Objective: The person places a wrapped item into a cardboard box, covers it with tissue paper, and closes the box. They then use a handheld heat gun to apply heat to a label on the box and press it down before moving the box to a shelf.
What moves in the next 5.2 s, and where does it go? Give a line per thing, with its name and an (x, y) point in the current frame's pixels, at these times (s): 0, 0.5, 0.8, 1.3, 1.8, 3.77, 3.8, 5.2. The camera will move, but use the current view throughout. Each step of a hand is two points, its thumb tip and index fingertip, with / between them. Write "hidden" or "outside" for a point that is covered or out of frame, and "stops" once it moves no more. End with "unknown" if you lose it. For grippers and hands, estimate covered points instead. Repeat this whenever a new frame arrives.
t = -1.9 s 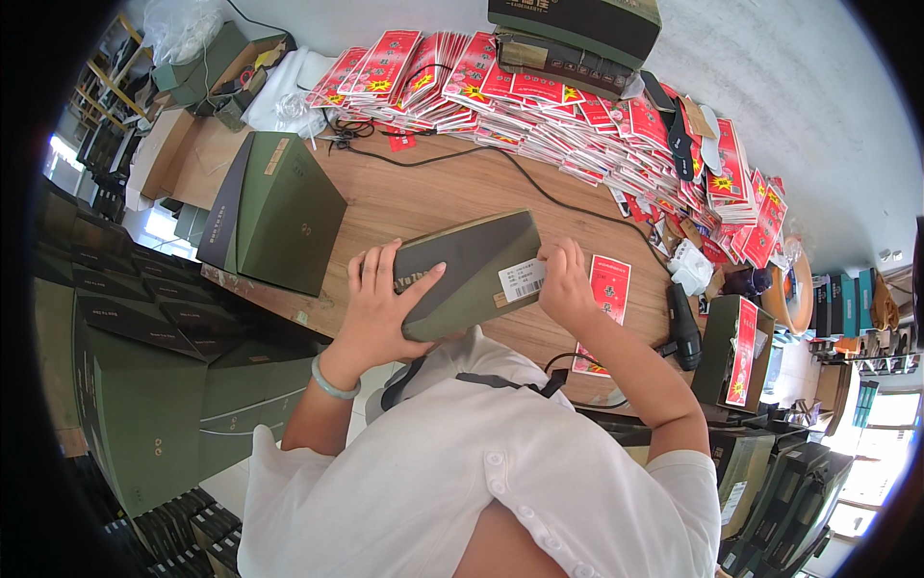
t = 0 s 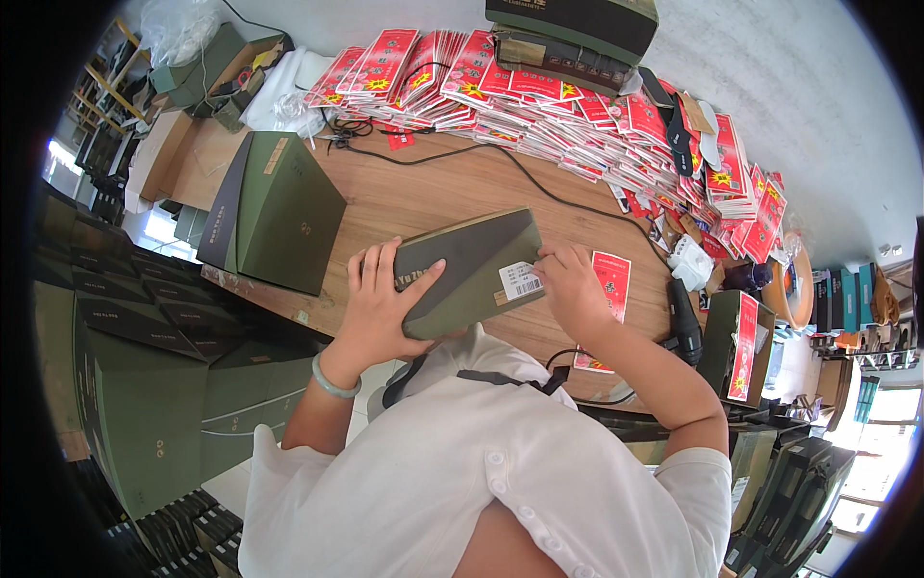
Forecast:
green and black shoebox: hidden (466, 276) (466, 276) (467, 278) (468, 281) (510, 208) (514, 200) (521, 180)
green and black shoebox: (274, 211) (274, 211) (274, 211) (274, 211) (274, 211) (274, 211) (274, 211) (372, 289)
white barcode label: (521, 280) (520, 284) (521, 286) (523, 293) (527, 302) (613, 285) (613, 283) (454, 303)
right hand: (541, 279)/(537, 261) (542, 281)/(542, 269) (542, 284)/(543, 276) (548, 295)/(550, 287) (556, 306)/(558, 300) (607, 279)/(618, 271) (606, 279)/(617, 270) (459, 308)/(474, 282)

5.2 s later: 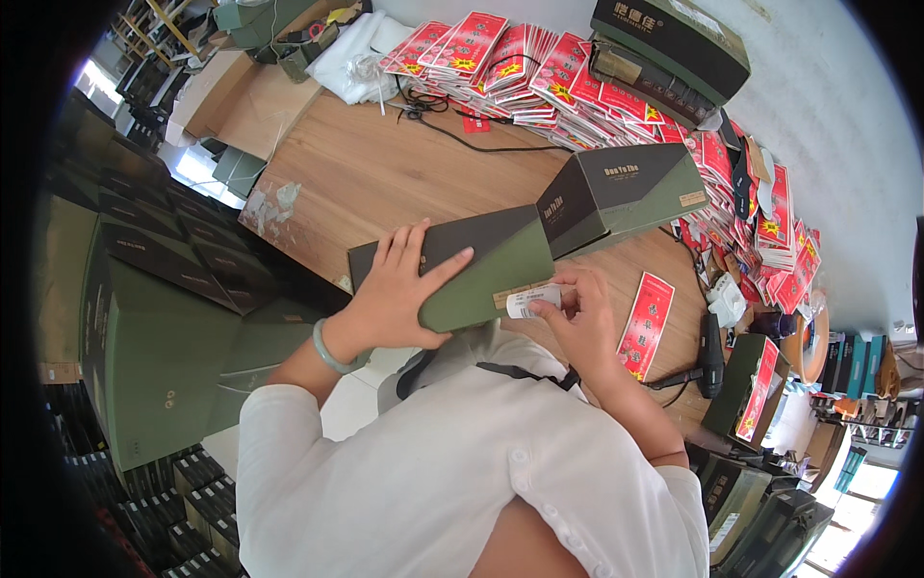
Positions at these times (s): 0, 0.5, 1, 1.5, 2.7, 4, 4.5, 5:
green and black shoebox: (453, 272) (454, 273) (454, 270) (454, 272) (448, 270) (457, 274) (458, 328) (363, 228)
white barcode label: (533, 301) (527, 297) (525, 296) (518, 295) (513, 288) (526, 289) (528, 382) (402, 299)
left hand: (442, 326)/(474, 249) (464, 336)/(507, 307) (465, 333)/(511, 309) (468, 332)/(519, 315) (471, 326)/(502, 303) (333, 303)/(330, 276) (385, 375)/(379, 350) (299, 286)/(316, 276)
right hand: (537, 307)/(558, 284) (526, 305)/(548, 278) (524, 301)/(546, 278) (532, 288)/(545, 280) (492, 323)/(514, 247) (561, 217)/(558, 199) (543, 341)/(540, 312) (412, 296)/(425, 251)

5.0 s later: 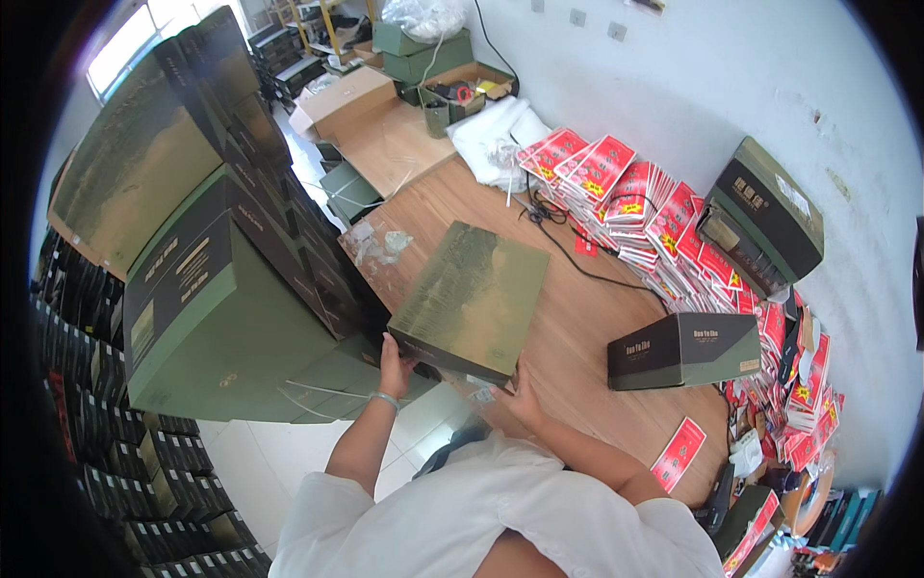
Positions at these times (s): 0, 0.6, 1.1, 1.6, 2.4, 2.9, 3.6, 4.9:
green and black shoebox: (469, 308) (476, 267) (473, 272) (476, 277) (460, 420) (356, 515) (225, 466) (212, 200)
white barcode label: (481, 383) (502, 321) (490, 342) (499, 346) (512, 485) (399, 542) (245, 470) (211, 217)
left hand: (386, 332)/(402, 329) (410, 269)/(405, 261) (401, 289)/(401, 285) (405, 299)/(405, 296) (388, 470)/(405, 470) (315, 526)/(329, 529) (227, 508)/(237, 505) (194, 208)/(205, 222)
right hand: (494, 385)/(518, 349) (527, 319)/(548, 293) (508, 345)/(535, 314) (509, 356)/(542, 322) (537, 441)/(515, 441) (387, 499)/(383, 511) (213, 434)/(230, 452) (214, 186)/(219, 203)

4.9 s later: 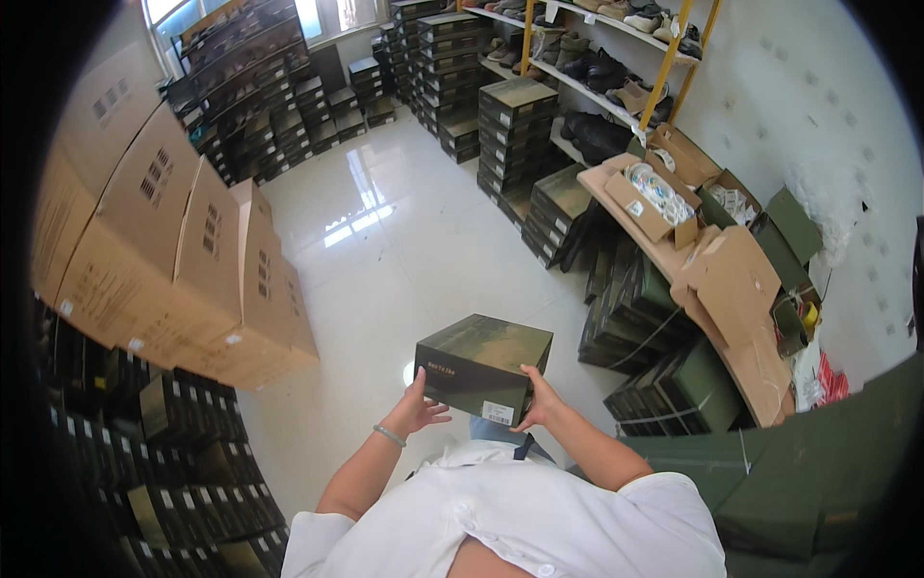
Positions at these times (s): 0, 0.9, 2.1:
green and black shoebox: (482, 368) (538, 160) (573, 205)
white barcode label: (497, 413) (531, 192) hidden
left hand: (422, 369)/(430, 383) (515, 155)/(489, 175) (550, 208)/(551, 220)
right hand: (521, 363)/(505, 382) (555, 173)/(548, 188) (579, 182)/(583, 186)

